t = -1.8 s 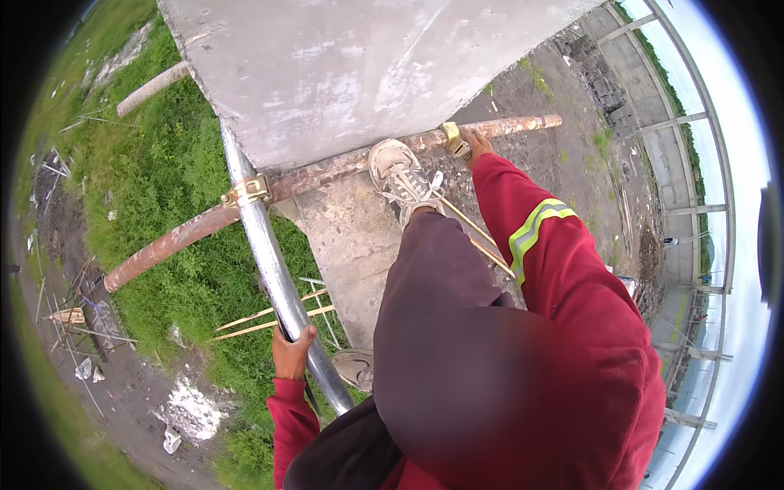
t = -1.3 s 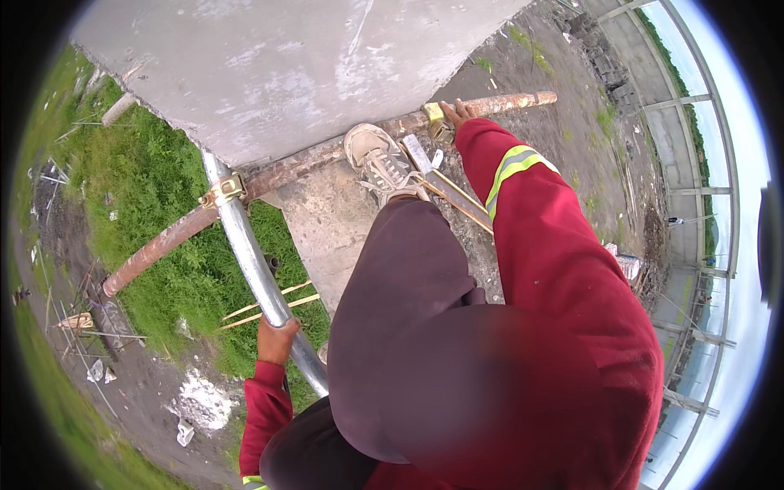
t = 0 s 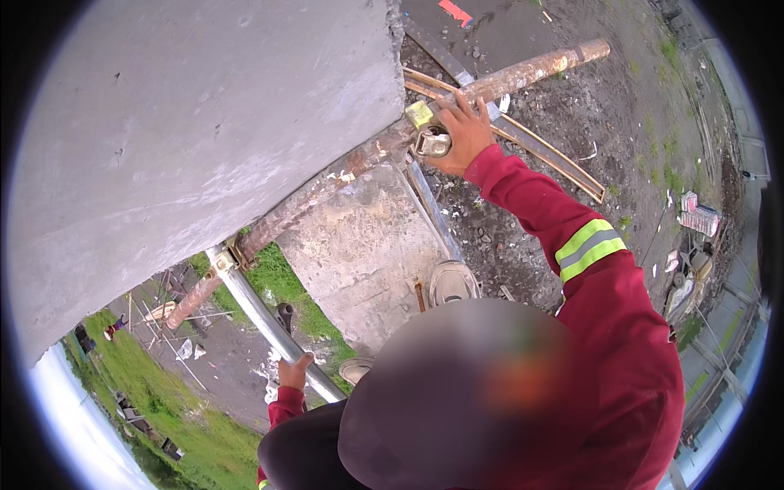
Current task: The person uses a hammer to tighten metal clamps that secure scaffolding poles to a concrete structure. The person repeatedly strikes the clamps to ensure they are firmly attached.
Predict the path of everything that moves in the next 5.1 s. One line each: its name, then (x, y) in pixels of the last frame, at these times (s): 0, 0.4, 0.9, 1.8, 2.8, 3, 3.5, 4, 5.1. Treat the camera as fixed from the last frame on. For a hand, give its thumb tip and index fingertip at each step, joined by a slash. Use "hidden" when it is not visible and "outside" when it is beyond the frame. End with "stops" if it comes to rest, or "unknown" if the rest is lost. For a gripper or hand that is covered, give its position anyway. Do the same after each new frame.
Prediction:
dark metal ratchet wrench: (287, 322) (289, 329) (263, 328) (204, 324) (390, 272) (384, 262) (411, 259) stops
left hand: (308, 355)/(304, 355) (306, 354)/(297, 359) (300, 318)/(291, 328) (219, 339)/(234, 349) (367, 280)/(364, 272) (366, 271)/(367, 265) (396, 227)/(408, 212) (409, 145)/(436, 132) (409, 168)/(413, 145)
right hand: (428, 158)/(435, 114) (418, 164)/(425, 129) (413, 167)/(416, 119) (426, 152)/(419, 110) (418, 159)/(414, 110) unknown

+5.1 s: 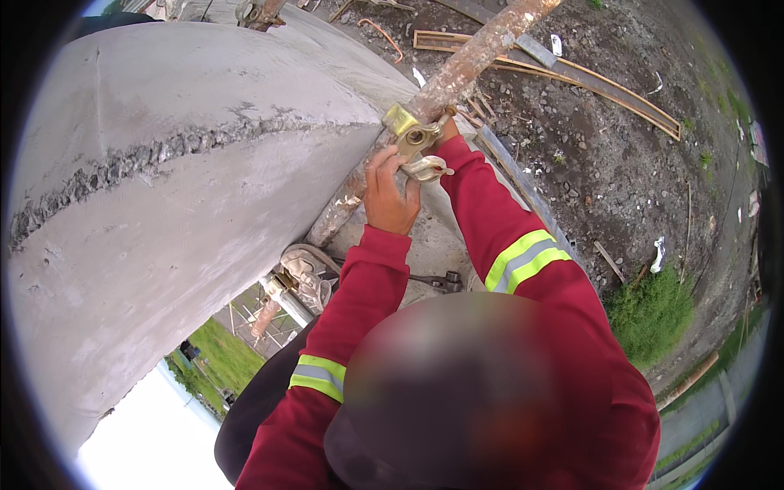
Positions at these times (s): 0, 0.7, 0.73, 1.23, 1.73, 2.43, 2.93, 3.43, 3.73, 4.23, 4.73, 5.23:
gold scaffolding swivel clamp: (414, 141) (398, 131) stops
left hand: (410, 176)/(401, 155) (389, 147)/(362, 133) (388, 146)/(362, 133) (369, 139)/(370, 147) (374, 137)/(370, 155) (362, 141)/(369, 159) (367, 141)/(377, 161) (377, 142)/(380, 156) (386, 141)/(385, 151) (389, 144)/(384, 152) (390, 141)/(387, 152) (389, 142)/(391, 146)
right hand: (430, 103)/(413, 100) (428, 121)/(429, 124) (430, 118)/(428, 123) (421, 138)/(426, 139) (418, 136)/(430, 142) (420, 140)/(427, 144) (419, 145)/(427, 136) (437, 126)/(421, 137) (434, 126)/(418, 145) (434, 125)/(419, 142) (436, 128)/(417, 142) (438, 133)/(423, 144)

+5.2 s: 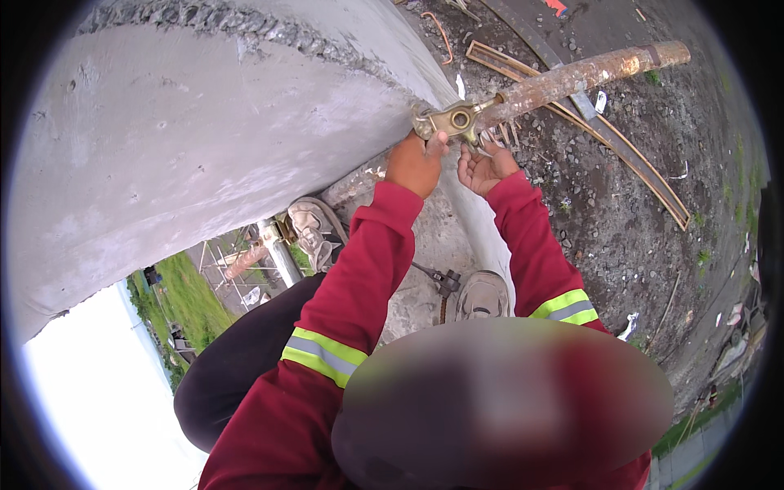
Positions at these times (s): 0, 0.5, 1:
left hand: (442, 132)/(438, 136) (315, 261)/(314, 242) (325, 324)/(323, 313)
right hand: (480, 141)/(464, 146) (520, 118)/(499, 132) (531, 78)/(526, 78)

